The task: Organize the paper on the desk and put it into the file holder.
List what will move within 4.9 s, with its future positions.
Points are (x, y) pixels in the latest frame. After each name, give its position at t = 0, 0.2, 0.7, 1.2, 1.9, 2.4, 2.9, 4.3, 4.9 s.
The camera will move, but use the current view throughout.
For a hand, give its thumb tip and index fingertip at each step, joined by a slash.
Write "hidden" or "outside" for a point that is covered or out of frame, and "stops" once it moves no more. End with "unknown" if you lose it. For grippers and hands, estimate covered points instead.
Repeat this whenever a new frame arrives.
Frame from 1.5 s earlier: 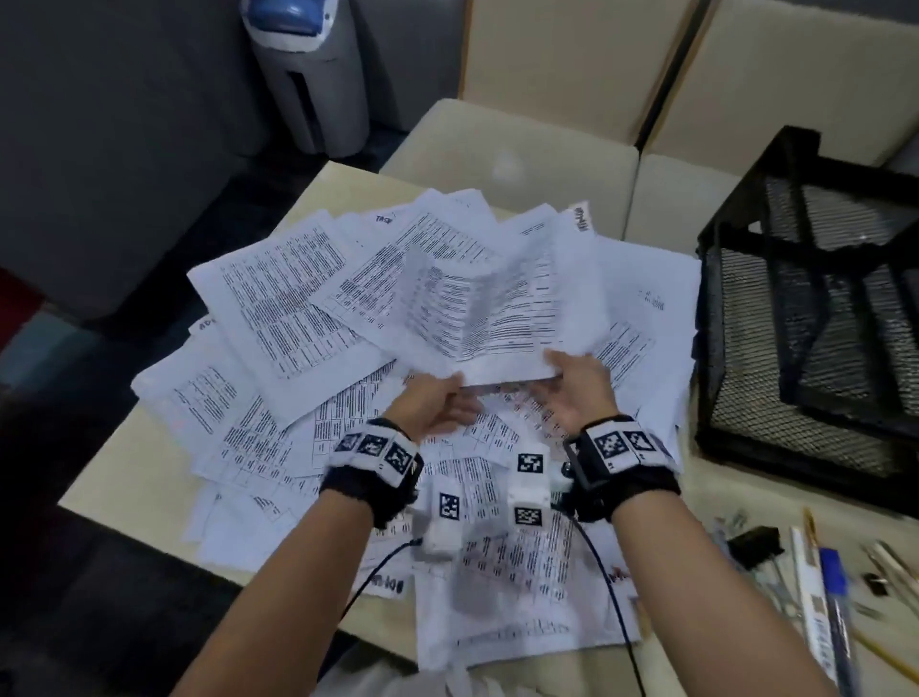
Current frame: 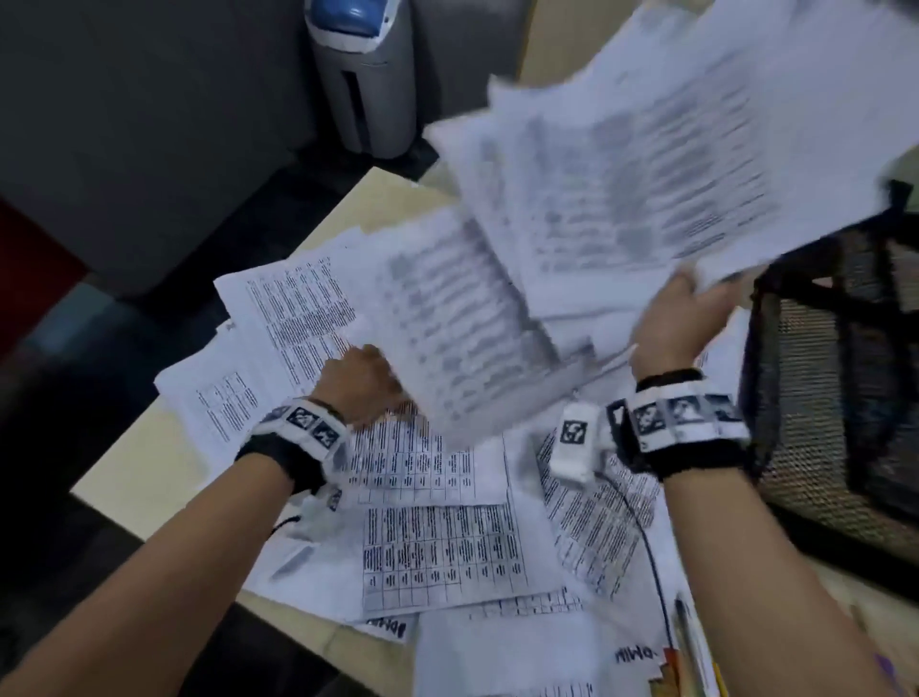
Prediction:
stack of printed papers: (646, 187) (532, 305) (495, 328) (470, 332) (412, 370) (403, 382) (476, 180) outside outside
left hand: (408, 388)/(381, 390) (331, 312)/(374, 356) (326, 340)/(319, 328) (289, 360)/(221, 387) (353, 369)/(293, 359) (348, 381)/(325, 370) (339, 291)/(334, 227) outside/(905, 227) outside/(917, 388)
right hand: (710, 261)/(740, 240) (594, 329)/(603, 324) (569, 339)/(575, 344) (529, 311)/(534, 279) (470, 381)/(462, 368) (462, 419)/(464, 412) (561, 290)/(582, 249) outside outside

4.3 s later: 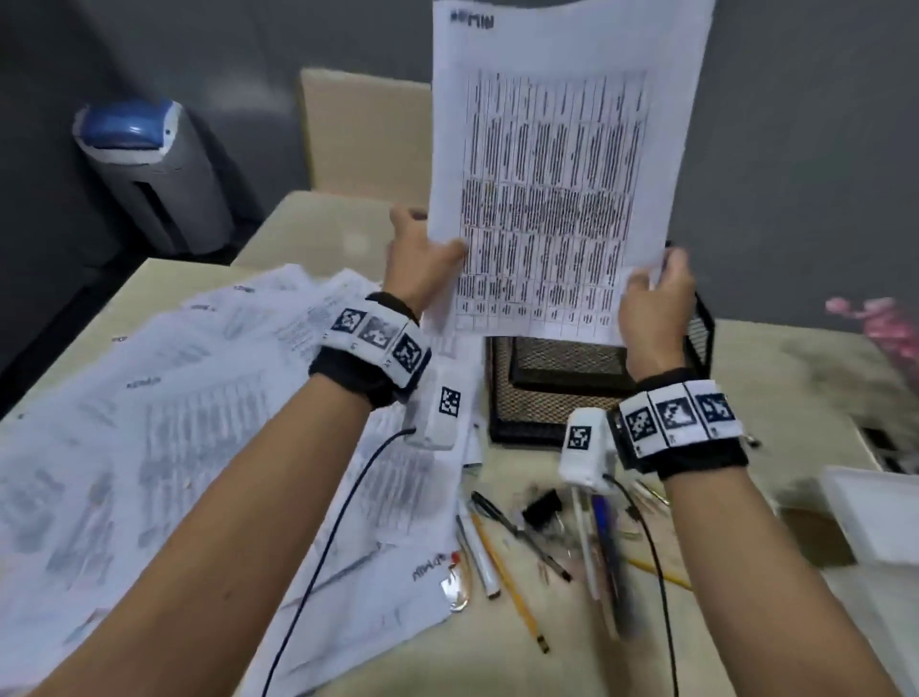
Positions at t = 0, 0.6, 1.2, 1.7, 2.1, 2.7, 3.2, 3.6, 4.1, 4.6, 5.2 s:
stack of printed papers: (553, 180) (602, 307) (565, 327) (565, 327) (565, 327) (565, 327) (565, 327) (565, 327) (565, 327) (565, 327) hidden
stack of printed papers: (194, 460) (194, 460) (194, 460) (200, 417) (259, 339) (185, 403) (173, 350) (99, 228) (234, 357) (546, 176) (594, 307)
left hand: (464, 240)/(433, 212) (545, 328)/(542, 309) (202, 455)/(144, 483) (146, 405)/(112, 464) (145, 423)/(102, 410) (129, 397)/(91, 438) (107, 377)/(113, 424) (43, 266)/(65, 267) (173, 359)/(182, 362) (456, 236)/(429, 197) (554, 335)/(549, 282)
right hand: (643, 269)/(634, 259) (661, 354)/(670, 321) (368, 415)/(367, 416) (308, 398)/(306, 392) (338, 355)/(354, 354) (264, 404)/(316, 372) (233, 363)/(244, 355) (199, 265)/(229, 243) (275, 332)/(308, 307) (631, 253)/(622, 237) (657, 354)/(676, 312)

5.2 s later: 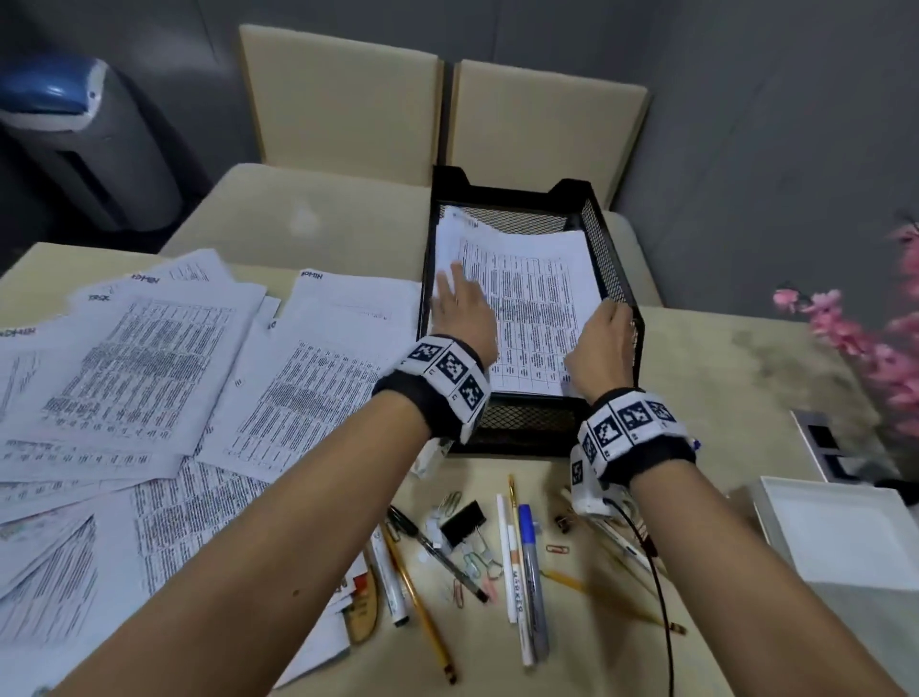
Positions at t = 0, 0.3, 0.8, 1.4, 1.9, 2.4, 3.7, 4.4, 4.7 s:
stack of printed papers: (316, 388) (312, 392) (305, 397) (224, 210) (153, 403) (122, 424) (38, 384) (102, 378) (283, 414)
left hand: (470, 336)/(467, 276) (375, 293)/(366, 259) (200, 448)/(151, 405) (159, 373)/(197, 426) (35, 428)/(34, 435) outside outside (1, 403)/outside (219, 387)/(204, 390)
right hand: (583, 355)/(605, 309) (521, 287)/(522, 245) (339, 434)/(400, 395) (300, 241)/(309, 230) (220, 412)/(247, 391) (193, 424)/(205, 413) (105, 359)/(153, 316) (229, 373)/(225, 358) (368, 441)/(370, 427)

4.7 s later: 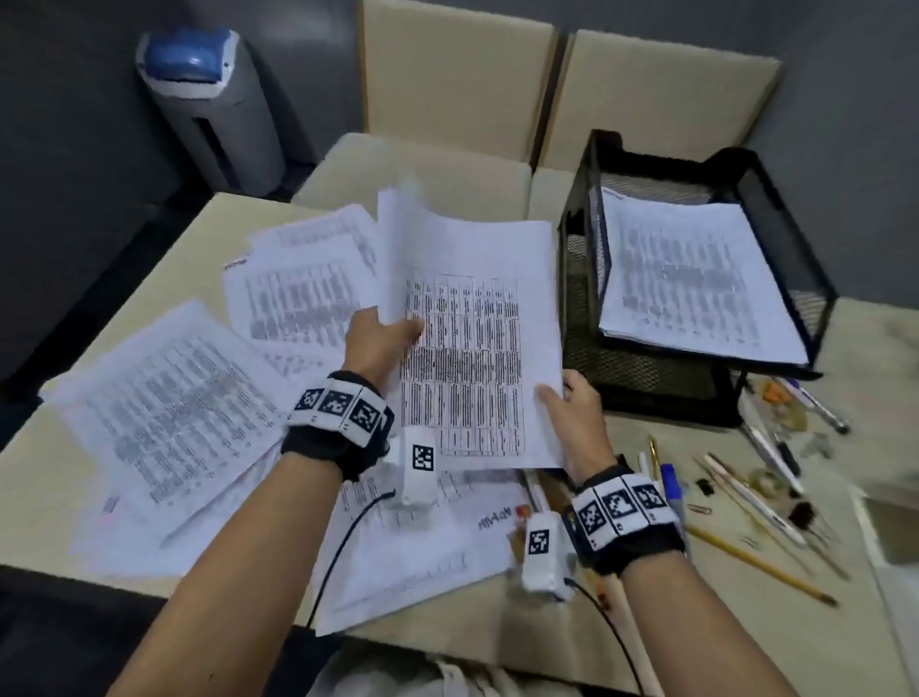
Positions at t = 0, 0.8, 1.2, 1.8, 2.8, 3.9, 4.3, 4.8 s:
stack of printed papers: (467, 352) (576, 374) (624, 384) (614, 343) stops
stack of printed papers: (179, 414) (179, 414) (179, 414) (187, 402) (322, 419) (192, 219) (298, 317) (351, 304)

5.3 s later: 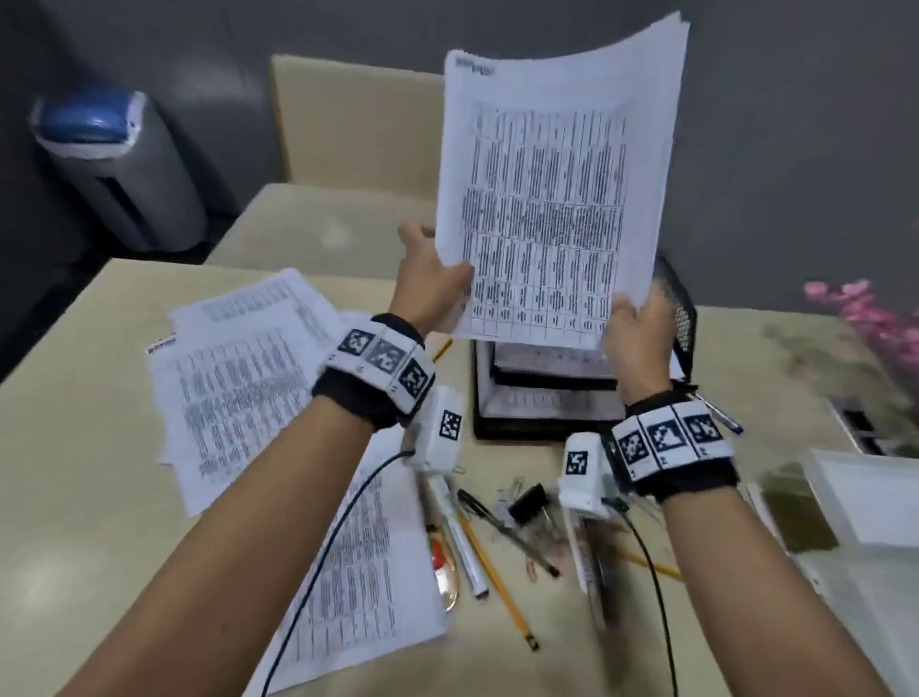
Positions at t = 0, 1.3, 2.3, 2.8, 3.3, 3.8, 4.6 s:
stack of printed papers: (553, 201) (573, 299) stops
stack of printed papers: (244, 395) (253, 386) (248, 440) (336, 488) (187, 326) (164, 410) (261, 370)
left hand: (464, 270)/(440, 237) (208, 408)/(149, 434) (197, 428)/(194, 438) (286, 493)/(283, 468) (116, 365)/(98, 336) (97, 416)/(92, 385) (219, 413)/(209, 411)
right hand: (625, 297)/(618, 275) (363, 364)/(370, 366) (353, 397)/(381, 401) (383, 457)/(409, 444) (291, 300)/(295, 296) (227, 376)/(247, 348) (348, 388)/(368, 365)

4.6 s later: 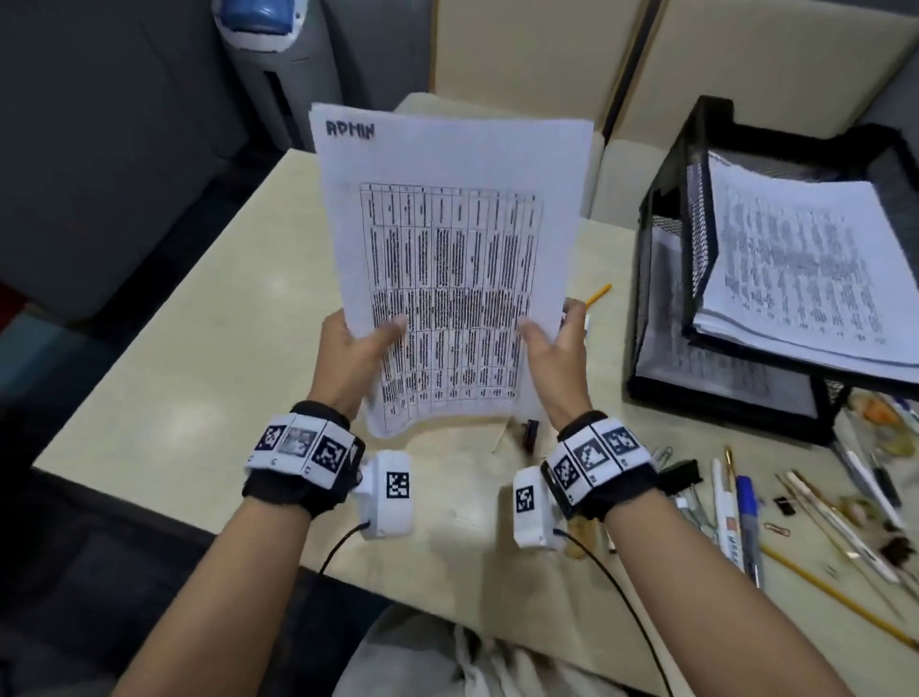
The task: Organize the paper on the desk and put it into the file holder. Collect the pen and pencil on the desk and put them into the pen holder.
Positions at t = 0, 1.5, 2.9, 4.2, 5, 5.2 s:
stack of printed papers: (452, 280) (751, 390) (737, 383) stops
blue-capped marker: (750, 529) (750, 529) (572, 414) (633, 416) outside outside
yellow pencil: hidden (634, 559) (657, 519) (616, 511) outside outside
black pen: hidden (679, 509) (679, 509) (650, 513) outside outside
white pen: (719, 506) (719, 506) (719, 506) (728, 506) outside outside
left hand: (408, 315)/(401, 311) (684, 384)/(672, 336) (594, 442)/(602, 430) (678, 435)/(673, 463) outside outside
right hand: (527, 316)/(548, 296) (818, 431)/(814, 417) (659, 540)/(680, 555) (736, 541)/(736, 529) outside outside

